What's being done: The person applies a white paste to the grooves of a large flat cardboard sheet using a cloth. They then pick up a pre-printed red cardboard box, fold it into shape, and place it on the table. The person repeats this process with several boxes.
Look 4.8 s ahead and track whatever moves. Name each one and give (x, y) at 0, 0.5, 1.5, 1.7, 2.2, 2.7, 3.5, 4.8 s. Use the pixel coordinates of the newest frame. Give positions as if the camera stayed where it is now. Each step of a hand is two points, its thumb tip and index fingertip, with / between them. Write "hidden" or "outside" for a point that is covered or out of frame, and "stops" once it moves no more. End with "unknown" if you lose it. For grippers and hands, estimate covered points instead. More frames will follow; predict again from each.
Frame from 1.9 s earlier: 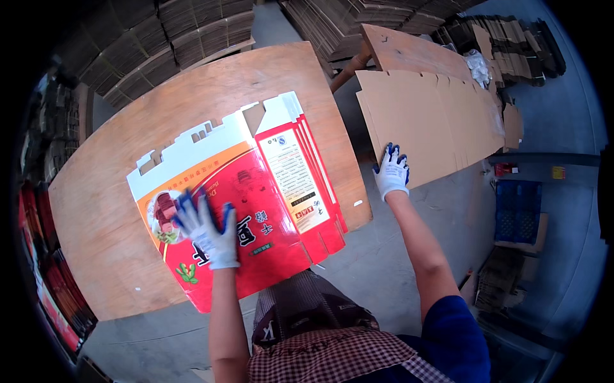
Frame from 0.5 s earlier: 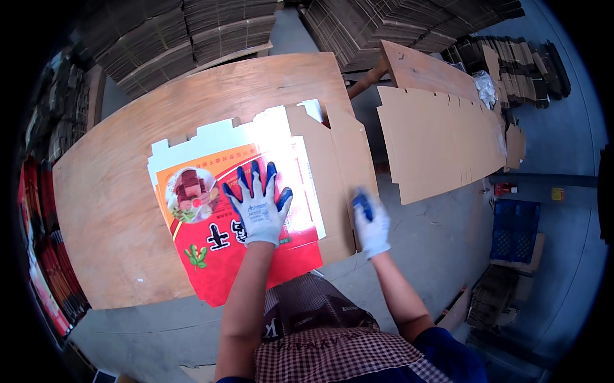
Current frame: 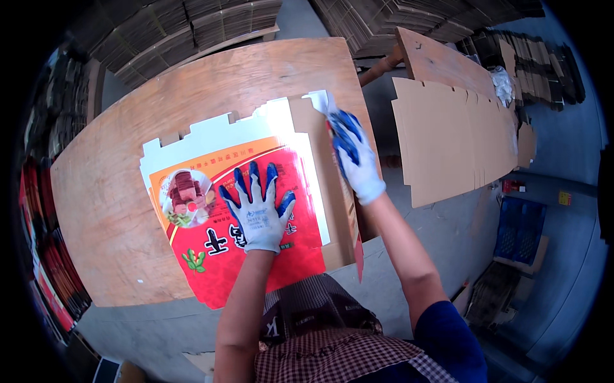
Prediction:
red printed cardboard box blank: (254, 206) (251, 204) (257, 202) (259, 197) (270, 195) (253, 203) hidden hidden
red printed cardboard box blank: (459, 137) (459, 137) (459, 137) (459, 137) (456, 155) (472, 181) (266, 207) (258, 202)
left hand: (290, 198)/(270, 171) (292, 200)/(272, 174) (183, 230)/(160, 231) (194, 226)/(166, 227) (217, 226)/(200, 207) (226, 226)/(208, 205) (241, 219)/(224, 192) unknown
right hand: (336, 148)/(335, 127) (303, 141)/(301, 122) (339, 188)/(351, 173) (347, 182)/(358, 170) (379, 188)/(398, 168) (540, 295)/(554, 271) (336, 229)/(341, 205) (314, 139)/(313, 121)

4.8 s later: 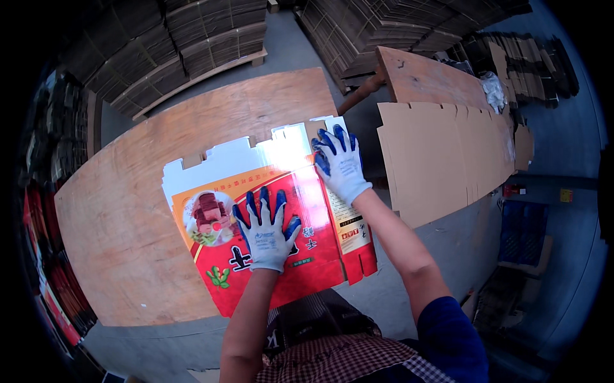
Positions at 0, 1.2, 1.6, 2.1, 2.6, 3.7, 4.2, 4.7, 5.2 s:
red printed cardboard box blank: (449, 156) (451, 163) (383, 192) (277, 223) (286, 216) (268, 217) (277, 215) stops
red printed cardboard box blank: hidden hidden hidden (452, 158) (452, 158) (452, 158) (452, 158) (462, 166) (386, 206)
right hand: (318, 158)/(317, 143) (430, 199)/(443, 178) (510, 264)/(511, 235) (342, 244)/(346, 226) (404, 193)/(397, 188) (319, 156)/(323, 137) (363, 231)/(380, 211) (432, 195)/(442, 178) (515, 285)/(525, 242)

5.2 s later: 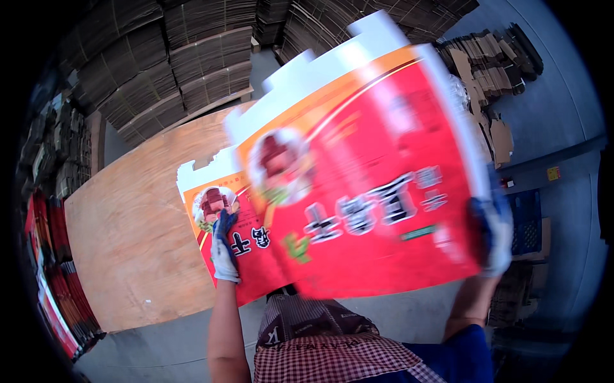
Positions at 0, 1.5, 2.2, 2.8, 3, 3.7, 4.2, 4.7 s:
red printed cardboard box blank: (360, 177) (294, 196) (274, 201) (269, 204) (275, 201) (306, 189) stops
left hand: (223, 230)/(223, 213) (291, 216)/(278, 193) stops
right hand: (481, 201)/(482, 171) (379, 157)/(369, 157) (306, 157)/(301, 145) (310, 165)/(311, 148) (321, 198)/(324, 180) (429, 274)/(426, 272) (469, 225)/(466, 217) (493, 193)/(490, 191)

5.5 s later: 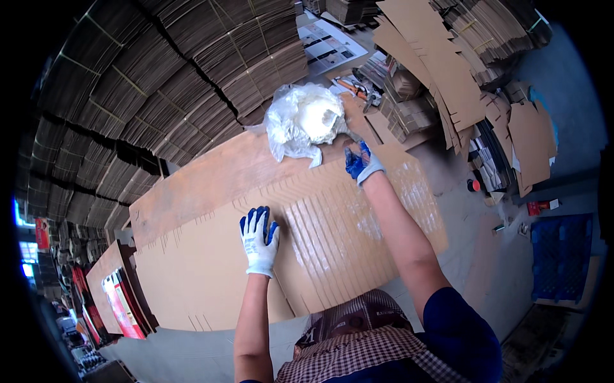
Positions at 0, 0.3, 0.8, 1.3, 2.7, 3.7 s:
cloth-wrapped paste brush: (351, 136) (349, 131) (349, 132) (350, 114) (335, 215) (300, 240)
left hand: (275, 227)/(267, 210) (300, 175)/(295, 157) (339, 162)/(333, 151) (344, 155)/(336, 152) (279, 240)/(270, 230) (277, 240)/(268, 229)
right hand: (360, 139)/(351, 141) (360, 125)/(352, 127) (364, 127)/(356, 127) (359, 107)/(354, 107) (346, 206)/(343, 203) (301, 251)/(307, 236)

